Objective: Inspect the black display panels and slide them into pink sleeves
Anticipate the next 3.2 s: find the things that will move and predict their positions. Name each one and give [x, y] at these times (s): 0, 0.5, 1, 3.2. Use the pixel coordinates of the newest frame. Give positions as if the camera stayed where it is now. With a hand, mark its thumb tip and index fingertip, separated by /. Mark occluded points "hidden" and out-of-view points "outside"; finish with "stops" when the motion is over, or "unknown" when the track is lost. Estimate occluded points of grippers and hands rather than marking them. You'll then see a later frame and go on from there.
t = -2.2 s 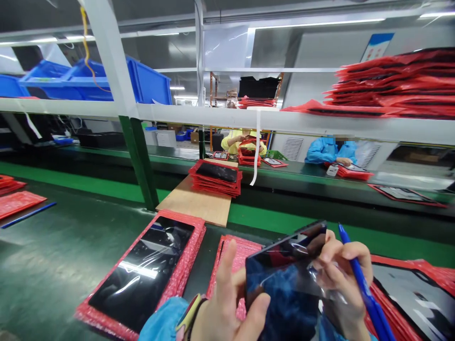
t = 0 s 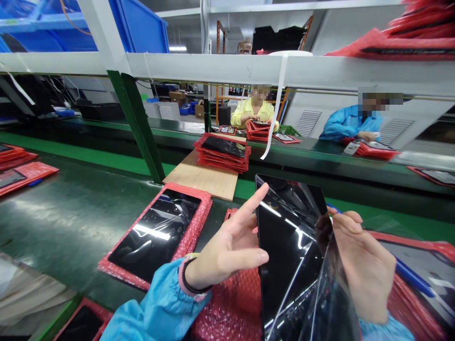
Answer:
black display panel with clear film: [299, 265] [300, 267] [293, 275] [152, 232]
blue pen: [387, 258] [391, 260] [392, 263] [315, 278]
pink bubble sleeve: [236, 298] [236, 298] [236, 298] [170, 251]
left hand: [273, 262]/[266, 186] [259, 248]/[263, 182] [253, 214]/[257, 181] [142, 220]/[152, 207]
right hand: [340, 222]/[354, 220] [344, 225]/[360, 226] [334, 222]/[349, 221] [295, 263]/[298, 248]

